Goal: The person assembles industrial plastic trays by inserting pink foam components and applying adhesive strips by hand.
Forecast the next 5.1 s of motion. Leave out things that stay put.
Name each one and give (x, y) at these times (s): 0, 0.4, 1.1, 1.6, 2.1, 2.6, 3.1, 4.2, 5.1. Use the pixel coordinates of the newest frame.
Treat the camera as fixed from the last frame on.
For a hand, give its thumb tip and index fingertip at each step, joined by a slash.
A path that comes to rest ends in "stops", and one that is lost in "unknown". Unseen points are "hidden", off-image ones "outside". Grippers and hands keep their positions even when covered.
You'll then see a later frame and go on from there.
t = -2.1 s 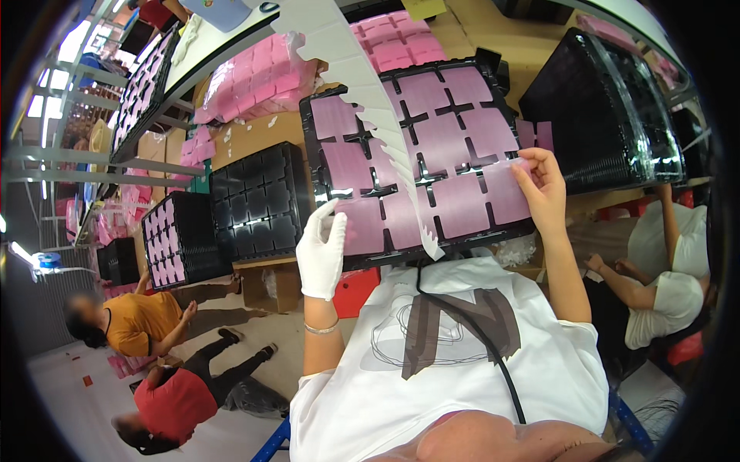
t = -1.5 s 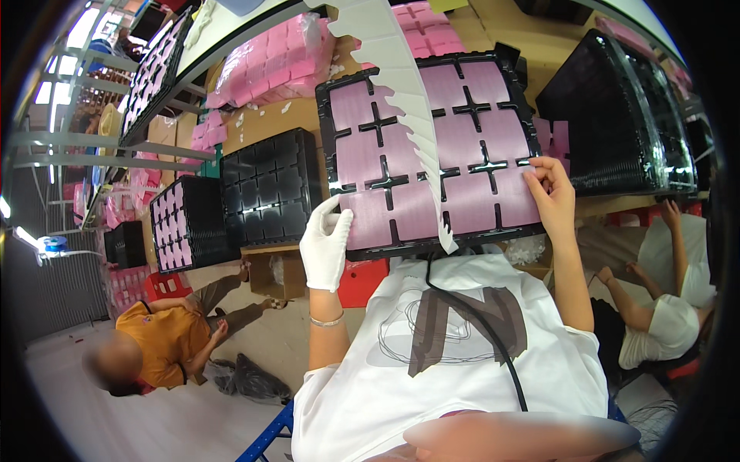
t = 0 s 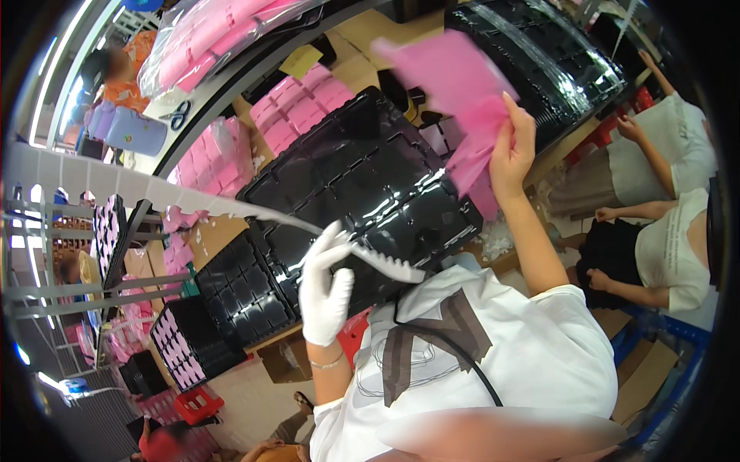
pink foam grid sheet: (465, 102) (461, 154) (475, 169) stops
pink foam grid sheet: hidden hidden hidden hidden outside (251, 35) (294, 124) (351, 213) (347, 217)
left hand: (355, 271)/(348, 248) (298, 277)/(286, 258) (233, 188)/(232, 176) (265, 70)/(264, 58) (257, 10)/(238, 8) (194, 137)/(193, 117) (252, 237)/(248, 231) (318, 301)/(302, 295) (289, 275)/(256, 266)
right hand: (498, 128)/(495, 103) (463, 174)/(467, 160) (268, 1)/outside outside outside outside (421, 144)/(427, 138) (446, 207)/(446, 186) (426, 164)/(425, 149)

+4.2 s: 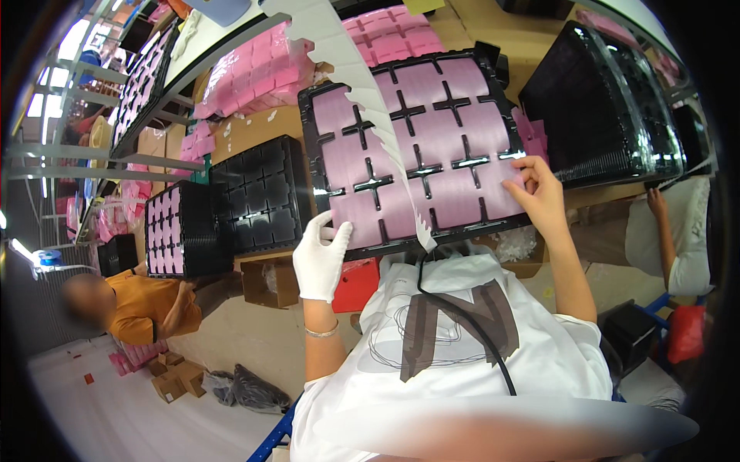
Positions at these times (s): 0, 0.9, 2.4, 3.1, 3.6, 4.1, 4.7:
pink foam grid sheet: (416, 152) (417, 154) (420, 150) (415, 151) (417, 148) (419, 149) (289, 165)
black plastic tray: (416, 156) (416, 156) (416, 156) (416, 156) (416, 156) (420, 151) (286, 170)
long white adhesive strip: (368, 98) (368, 98) (368, 98) (368, 98) (368, 98) (392, 129) (328, 209)
left hand: (349, 228)/(332, 217) (331, 190)/(299, 168) (416, 118)/(407, 88) (370, 246)/(370, 208) (356, 254)/(353, 226) (324, 236)/(319, 215) (220, 268)/(209, 254)
right hand: (509, 186)/(516, 168) (512, 138)/(515, 124) (458, 90)/(468, 68) (509, 224)/(499, 200) (522, 211)/(519, 193) (413, 220)/(389, 204) (471, 293)/(446, 310)

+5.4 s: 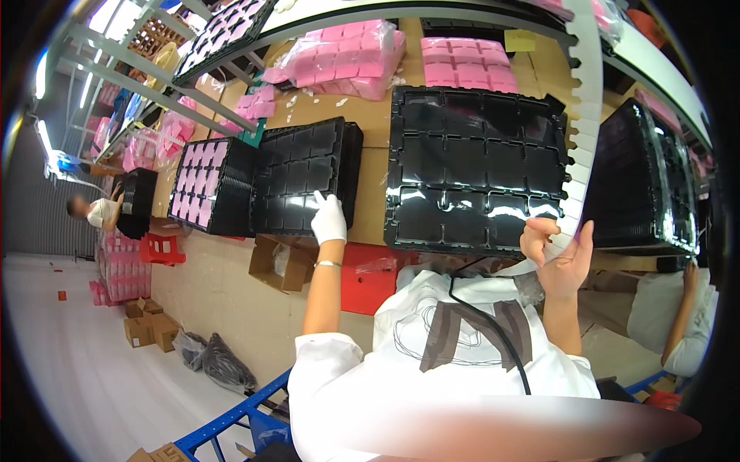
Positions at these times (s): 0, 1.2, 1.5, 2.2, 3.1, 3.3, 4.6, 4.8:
long white adhesive strip: (585, 121) (455, 134) (435, 144) (335, 147) (359, 148) (379, 137) (357, 102) (364, 101)
left hand: (339, 204)/(331, 206) (451, 205)/(450, 197) (443, 201)/(438, 200) (375, 213)/(373, 214) (375, 214)/(370, 213) (375, 205)/(372, 207) (361, 181)/(364, 178) (364, 180)/(366, 177)
right hand: (589, 224)/(526, 224) (466, 224)/(467, 218) (456, 220)/(460, 212) (415, 225)/(420, 219) (420, 231)/(425, 227) (407, 212)/(406, 203) (416, 103)/(423, 100) (418, 115)/(426, 112)

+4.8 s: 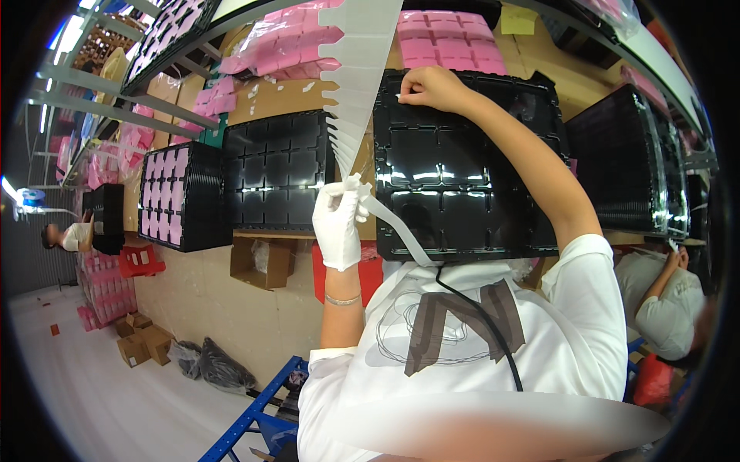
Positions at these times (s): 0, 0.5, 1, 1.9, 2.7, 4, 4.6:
long white adhesive strip: (355, 102) (435, 89) (388, 74) (395, 66) (447, 94) (434, 96) (555, 238)
left hand: (351, 188)/(353, 182) (404, 170)/(398, 166) (426, 164)/(423, 155) (420, 168)/(417, 176) (498, 195)/(492, 190) (468, 197)/(463, 199) (424, 272)/(421, 268)
right hand: (404, 101)/(411, 97) (422, 181)/(424, 177) (544, 105)/(547, 102) (536, 104)/(540, 105) (541, 244)/(544, 238) (548, 234)/(552, 232) (551, 266)/(550, 268)

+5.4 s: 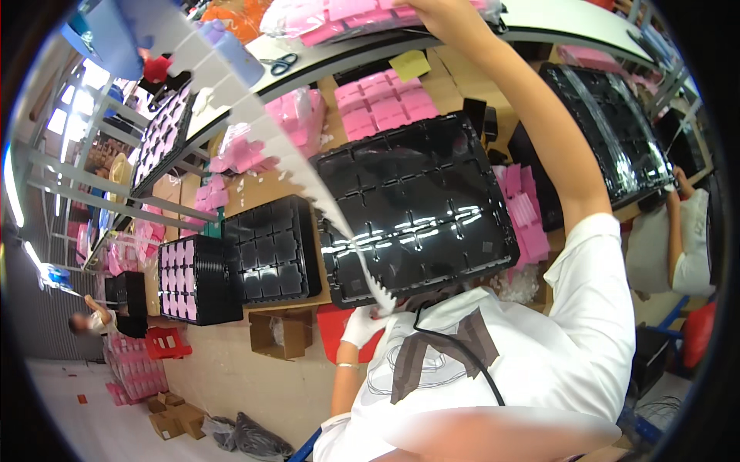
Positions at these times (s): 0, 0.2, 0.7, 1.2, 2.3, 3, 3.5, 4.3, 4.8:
pink foam grid sheet: hidden hidden hidden outside (368, 7) (364, 77) (376, 166) (408, 212) (411, 206)
long white adhesive strip: (295, 167) (314, 173) stops
left hand: (390, 320)/(378, 309) (344, 316)/(338, 310) (303, 138)/(306, 135) (419, 15)/outside (264, 12)/(274, 12) (315, 159)/(321, 155) (332, 237)/(333, 229) (350, 277)/(333, 261) (333, 180)/(319, 165)
right hand: (407, 10)/(398, 2) (419, 9)/outside outside outside (442, 5)/(425, 38) (533, 44)/(451, 53) (466, 162)/(467, 158) (484, 218)/(496, 197) (450, 134)/(458, 107)

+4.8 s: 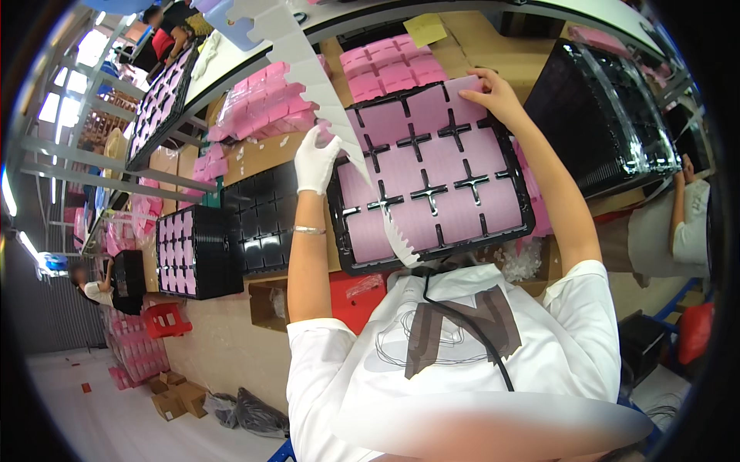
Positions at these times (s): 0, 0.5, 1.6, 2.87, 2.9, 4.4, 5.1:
pink foam grid sheet: (422, 169) (422, 169) (422, 169) (393, 173) (380, 168) hidden hidden
black plastic tray: (425, 176) (425, 176) (425, 176) (392, 177) (380, 173) (256, 225) (256, 225)
long white adhesive strip: (333, 115) (333, 115) (333, 115) (361, 129) (364, 122) (327, 174) (281, 223)
left hand: (340, 141)/(324, 126) (335, 136)/(318, 123) (386, 254)/(383, 218) (334, 227)/(333, 220) (334, 226)/(331, 219) (384, 259)/(378, 227) (325, 253)/(334, 246)
right hand: (463, 97)/(469, 72) (469, 99)/(475, 78) (503, 216)/(490, 200) (429, 263)/(404, 291) (441, 281)/(416, 298) (371, 209)/(371, 196) (376, 273)/(372, 257)

